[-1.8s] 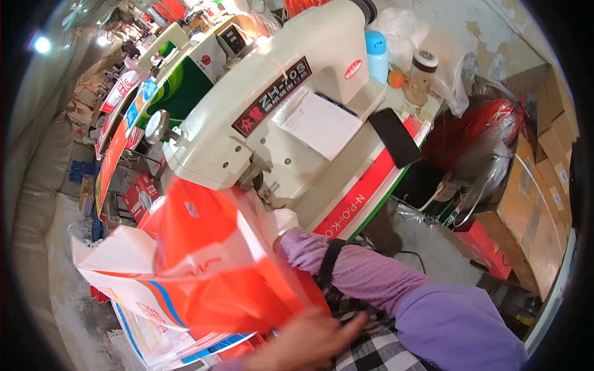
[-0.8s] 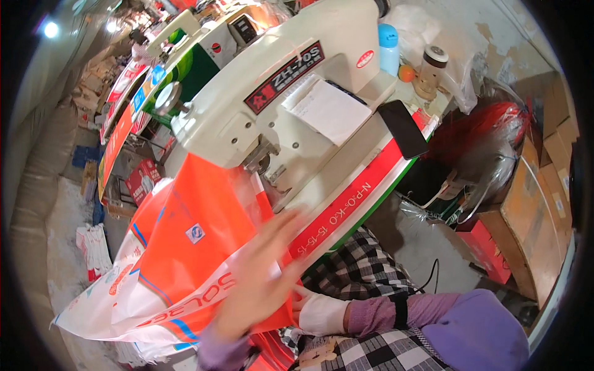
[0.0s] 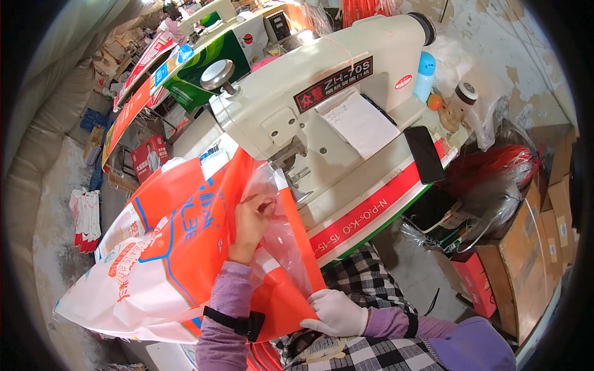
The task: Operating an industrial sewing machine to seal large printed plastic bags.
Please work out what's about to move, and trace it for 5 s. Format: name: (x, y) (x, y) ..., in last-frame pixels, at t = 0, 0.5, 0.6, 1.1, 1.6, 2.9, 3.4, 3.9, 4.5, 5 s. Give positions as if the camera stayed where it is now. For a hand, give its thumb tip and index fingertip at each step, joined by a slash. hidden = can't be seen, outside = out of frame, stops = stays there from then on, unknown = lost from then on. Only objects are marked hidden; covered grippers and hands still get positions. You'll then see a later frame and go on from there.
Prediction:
orange and white printed plastic bag: (190, 250) (205, 262) (207, 263) (200, 268) (201, 273) (199, 250) (200, 260) (207, 223) (163, 291) (159, 318)
left hand: (276, 217)/(274, 194) (319, 249)/(317, 249) (325, 264)/(323, 264) (279, 204)/(268, 175) (278, 196)/(267, 183) (279, 219)/(278, 194) (292, 210)/(283, 191) (167, 316)/(150, 296) (139, 330)/(128, 321) (200, 290)/(183, 271)
right hand: (303, 326)/(312, 317) (329, 328)/(339, 324) (336, 337)/(343, 334) (299, 239)/(308, 213) (309, 234)/(313, 236) (322, 263)/(313, 244) (322, 311)/(328, 305) (308, 280)/(311, 269) (225, 242)/(216, 221) (210, 273)/(197, 271)

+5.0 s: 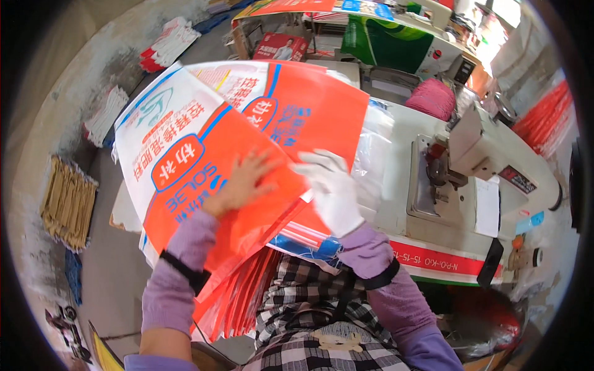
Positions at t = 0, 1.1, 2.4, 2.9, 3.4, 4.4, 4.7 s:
orange and white printed plastic bag: (202, 174) (176, 259) (207, 250) (201, 255) (209, 257) (227, 250) (211, 254)
left hand: (273, 189)/(274, 159) (204, 336)/(208, 332) (263, 322)/(257, 312) (264, 335)/(259, 324) (279, 310)/(266, 298) (269, 322)/(268, 311) (261, 340)/(261, 330)
right hand: (313, 189)/(304, 175) (277, 240)/(273, 232) (282, 243)/(272, 229) (280, 248)/(269, 235) (279, 247)/(275, 237) (294, 243)/(293, 238) (277, 248)/(274, 241)

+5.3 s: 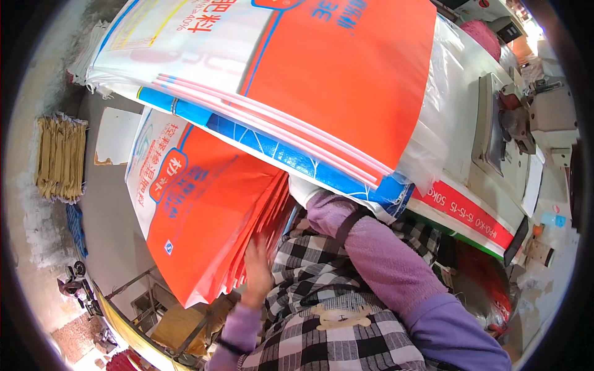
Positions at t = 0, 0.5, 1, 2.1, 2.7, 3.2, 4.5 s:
orange and white printed plastic bag: (200, 197) (154, 209) (176, 220) stops
orange and white printed plastic bag: (283, 60) (283, 60) (283, 60) (278, 9) (273, 7) (277, 1) (257, 28)
left hand: (270, 251)/(262, 239) (198, 281)/(179, 269) (204, 264)/(204, 257) (423, 104)/(418, 102) (419, 119)/(417, 119) (394, 56)/(393, 63) (228, 251)/(228, 243)
right hand: (294, 161)/(292, 150) (296, 159)/(294, 156) (272, 173)/(275, 169) (442, 120)/(433, 117) (424, 106)/(405, 117) (452, 107)/(457, 106) (468, 87)/(488, 81)

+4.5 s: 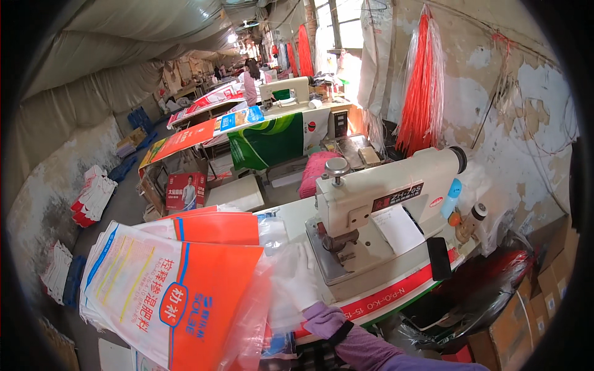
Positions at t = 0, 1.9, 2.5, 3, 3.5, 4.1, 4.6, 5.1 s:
orange and white printed plastic bag: (181, 297) (260, 301) (251, 232) (252, 286) (259, 293) (245, 291) (253, 276) (247, 257)
left hand: outside (303, 255)/(313, 253) (258, 295)/(252, 290) (328, 352)/(335, 342) outside (351, 364)/(354, 346) (334, 322)/(341, 319) (249, 251)/(271, 208)
right hand: (275, 270)/(287, 251) (366, 349)/(361, 344) (340, 282)/(336, 274) (337, 306)/(331, 298) (345, 349)/(353, 320) (327, 274)/(330, 253) (332, 327)/(343, 301) (327, 283)/(327, 277)

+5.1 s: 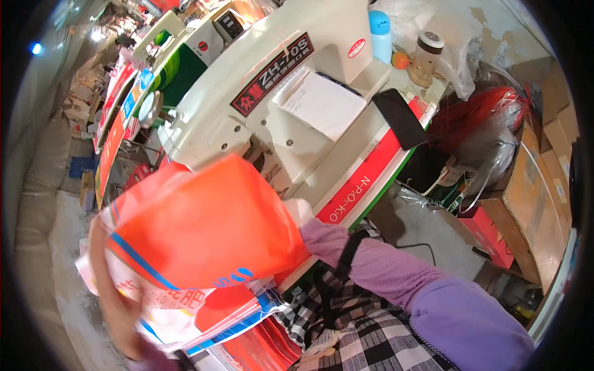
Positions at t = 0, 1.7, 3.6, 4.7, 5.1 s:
orange and white printed plastic bag: (195, 232) (197, 294) (144, 347) outside outside
left hand: (140, 281)/(116, 235) (316, 304)/(318, 288) (195, 344)/(177, 331) outside outside
right hand: (266, 218)/(266, 208) (329, 290)/(337, 286) (191, 284)/(166, 258) (205, 294)/(197, 295) (267, 325)/(263, 327)

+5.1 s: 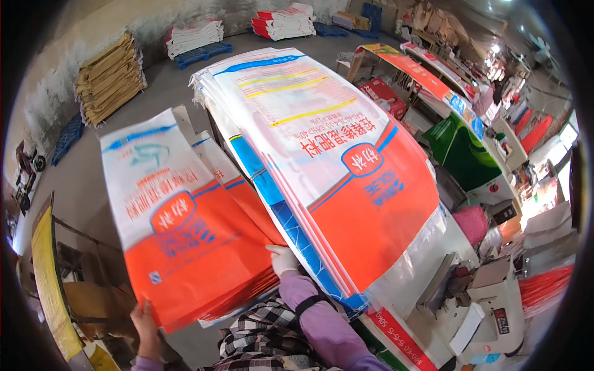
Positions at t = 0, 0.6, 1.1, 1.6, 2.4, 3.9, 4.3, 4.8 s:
orange and white printed plastic bag: (181, 223) (263, 244) stops
orange and white printed plastic bag: (339, 158) (339, 158) (342, 160) (348, 162) (340, 157) (240, 151) (366, 234) (364, 240)
left hand: (146, 299)/(150, 295) (248, 261)/(250, 242) (391, 264)/(386, 267) (392, 258)/(389, 261) (376, 254)/(365, 255) (274, 45)/(274, 38) (443, 250)/(443, 254) (434, 262)/(437, 271)
right hand: (273, 253)/(269, 246) (274, 291)/(270, 287) (404, 294)/(399, 293) (407, 292)/(422, 284) (364, 277)/(368, 265) (295, 314)/(304, 311) (398, 355)/(395, 345) (365, 366)/(364, 360)

